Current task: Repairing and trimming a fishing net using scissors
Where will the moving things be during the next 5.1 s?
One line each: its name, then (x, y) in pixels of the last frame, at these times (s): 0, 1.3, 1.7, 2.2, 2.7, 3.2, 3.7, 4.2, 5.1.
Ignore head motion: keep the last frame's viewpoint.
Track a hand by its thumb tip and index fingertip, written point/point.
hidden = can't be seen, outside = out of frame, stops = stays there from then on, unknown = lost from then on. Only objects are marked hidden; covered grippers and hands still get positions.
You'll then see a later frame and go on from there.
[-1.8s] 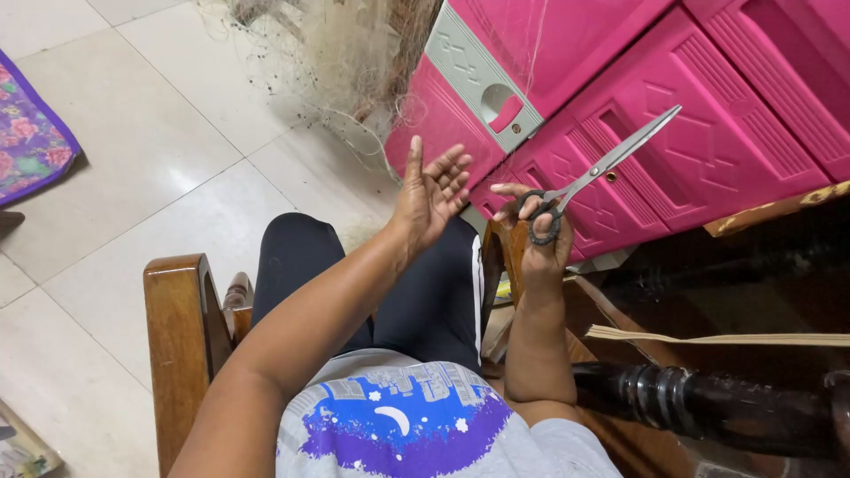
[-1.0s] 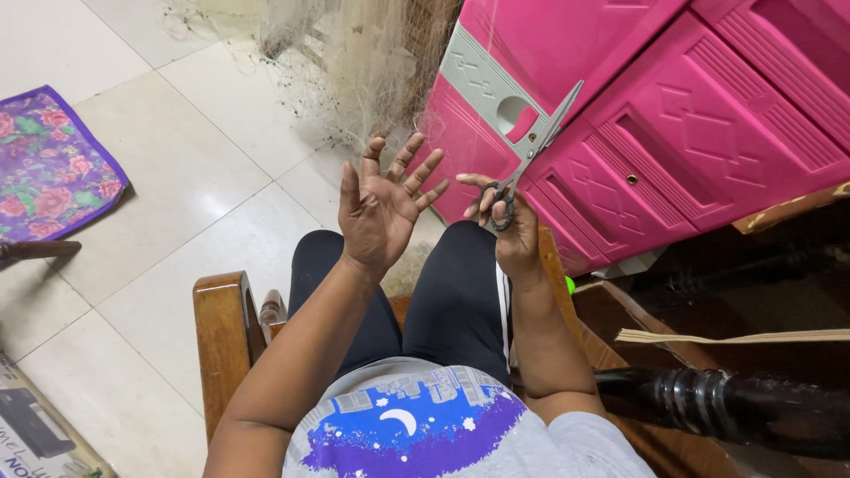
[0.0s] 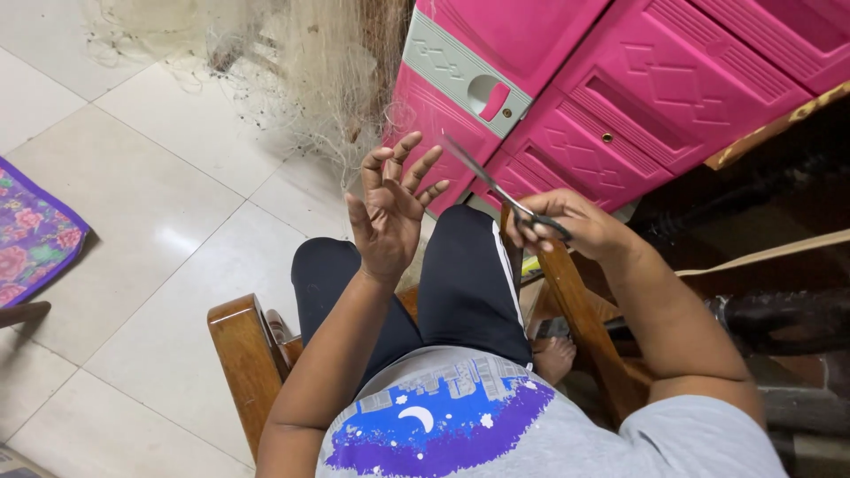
metal scissors with black handles: (499, 193) (478, 217) (475, 206) (468, 206) (480, 213) (429, 142) (431, 144) (468, 161) (580, 131)
translucent nylon fishing net: (319, 77) (319, 69) (309, 74) (309, 76) (304, 80) (303, 68) (290, 75) (298, 87) (322, 82)
left hand: (342, 195)/(390, 157) (352, 197)/(396, 153) (365, 203)/(394, 140) (373, 206)/(392, 137) (370, 206)/(387, 138) (372, 208)/(396, 146) (358, 192)/(405, 159) (372, 228)/(370, 208) (305, 212)/(318, 201)
right hand: (537, 231)/(533, 239) (516, 248)/(537, 257) (515, 236)/(525, 250) (502, 238)/(523, 249) (517, 245)/(534, 257) (454, 194)/(465, 202) (448, 199)/(454, 216) (474, 223)/(474, 235) (563, 170)/(545, 191)

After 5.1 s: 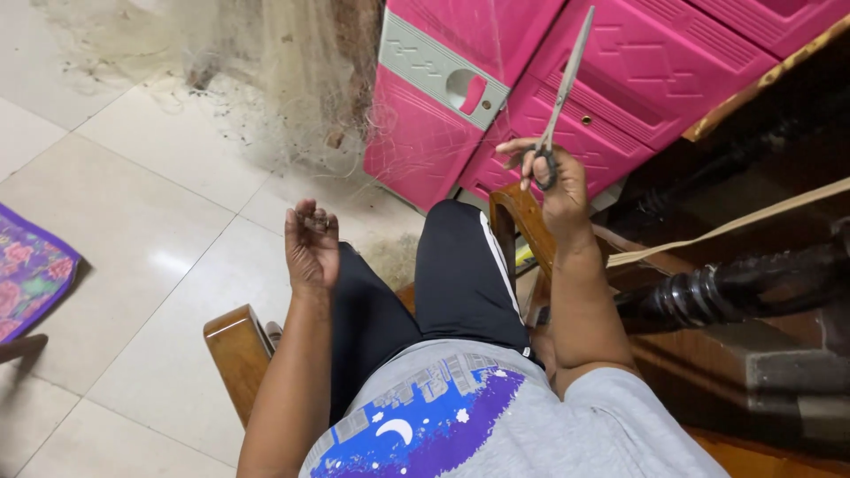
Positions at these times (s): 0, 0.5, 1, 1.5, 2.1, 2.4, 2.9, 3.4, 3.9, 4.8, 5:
metal scissors with black handles: (555, 114) (523, 91) (495, 108) (473, 96) (500, 115) (441, 138) (435, 159) (440, 170) (454, 167) (496, 131) (503, 127)
translucent nylon fishing net: (292, 80) (311, 64) (325, 58) (319, 61) (318, 77) (317, 76) (314, 78) (303, 95) (307, 100) (310, 110) (316, 113)
left hand: (289, 213)/(302, 201) (319, 218)/(327, 215) (342, 230)/(347, 222) (370, 243)/(369, 239) (381, 238)/(383, 232) (384, 239)/(384, 234) (306, 219)/(309, 223) (333, 210)/(335, 207) (330, 208)/(333, 206) (316, 206)/(324, 198) (347, 214)/(342, 206)
right hand: (540, 154)/(525, 177) (509, 134)/(497, 158) (483, 145)/(473, 167) (464, 133)/(444, 143) (458, 134)/(456, 136) (412, 169)/(405, 145) (386, 184)/(407, 167) (389, 189)/(407, 173) (405, 183)/(422, 170) (454, 135)/(471, 129) (461, 129)/(477, 126)

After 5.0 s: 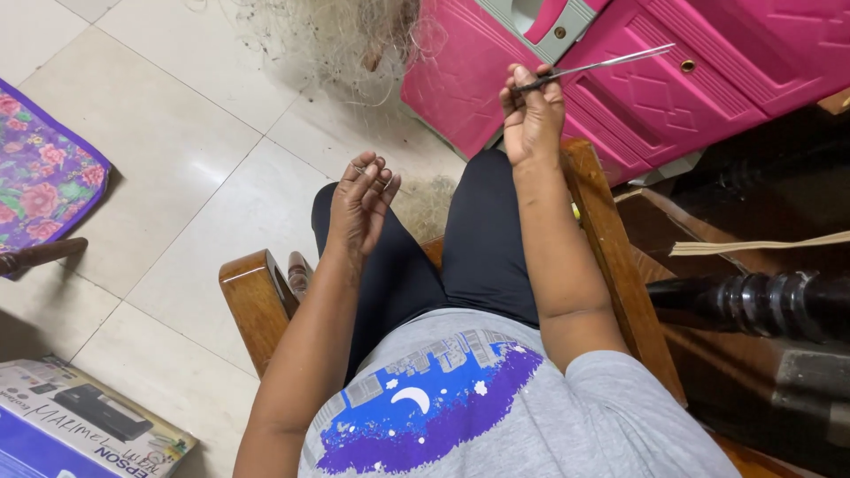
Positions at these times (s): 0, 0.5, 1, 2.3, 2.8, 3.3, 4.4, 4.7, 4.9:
metal scissors with black handles: (574, 72) (423, 151) (447, 150) (445, 160) (465, 153) (466, 152) (477, 147) (470, 151) (469, 150)
translucent nylon fishing net: (345, 40) (354, 59) stops
left hand: (376, 168)/(370, 157) (389, 175)/(390, 164) (351, 162)/(348, 152) (418, 181)/(419, 186) (406, 177)/(413, 182) (393, 175)/(399, 181) (407, 177)/(409, 185) (411, 176)/(418, 177) (430, 182)/(430, 184)
right hand: (520, 71)/(541, 68) (401, 188)/(429, 166) (426, 179)/(450, 160) (432, 180)/(452, 162) (445, 174)/(469, 160) stops

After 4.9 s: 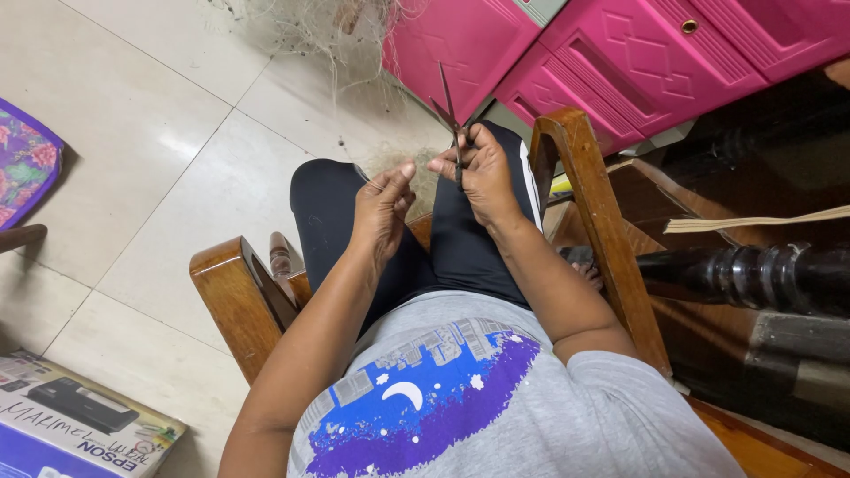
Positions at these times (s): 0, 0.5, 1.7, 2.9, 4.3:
metal scissors with black handles: (454, 127) (456, 126) (445, 225) (465, 128) (459, 228)
right hand: (430, 159)/(458, 144) (432, 163)/(456, 147) (446, 255)/(478, 250) (438, 170)/(467, 153) (454, 272)/(472, 288)

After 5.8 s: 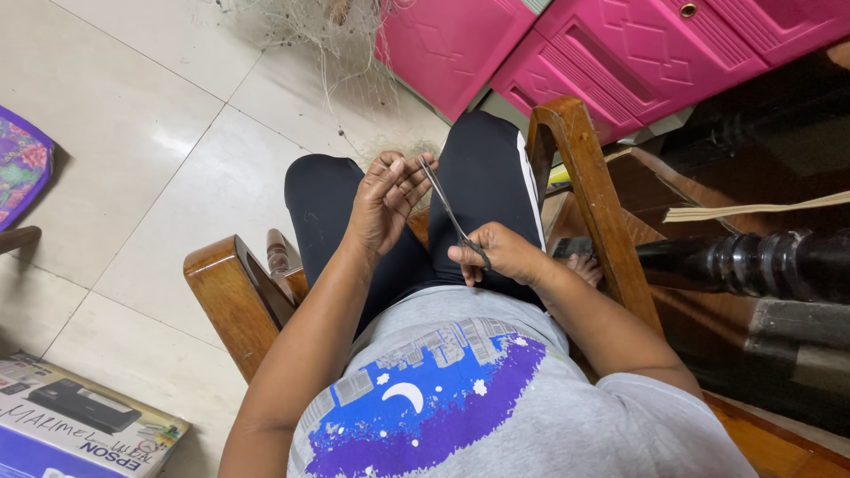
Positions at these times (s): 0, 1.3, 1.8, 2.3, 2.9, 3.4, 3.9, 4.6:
right hand: (446, 253)/(465, 275) (454, 231)/(461, 278) (453, 235)/(463, 282) (444, 247)/(458, 284) (448, 246)/(467, 281) (457, 264)/(475, 279) (455, 259)/(477, 275) (454, 258)/(477, 276)

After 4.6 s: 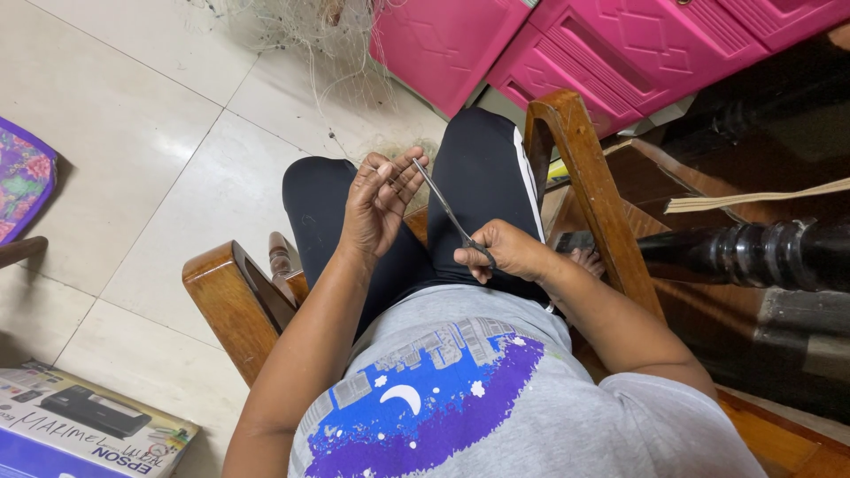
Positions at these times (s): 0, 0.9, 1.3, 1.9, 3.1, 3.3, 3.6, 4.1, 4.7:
metal scissors with black handles: (452, 216) (442, 209) (442, 209) (479, 99) (460, 103) (459, 104) (455, 107) (457, 125) (442, 217)
translucent nylon fishing net: (313, 31) (310, 31) (310, 31) (306, 9) (303, 10) (301, 10) (302, 12) (296, 10) (304, 18)
left hand: (388, 166)/(388, 170) (393, 165)/(392, 167) (392, 165)/(391, 168) (398, 166)/(397, 168) (390, 156)/(392, 152) (374, 149)/(374, 156) (363, 148)/(366, 158) (359, 150)/(364, 158) (358, 154)/(364, 162)
right hand: (451, 258)/(475, 275) (450, 235)/(461, 277) (446, 235)/(464, 275) (430, 147)/(433, 153) (403, 140)/(411, 139) (406, 139)/(412, 139) (402, 147)/(409, 145) (406, 175)/(418, 177) (441, 269)/(453, 274)

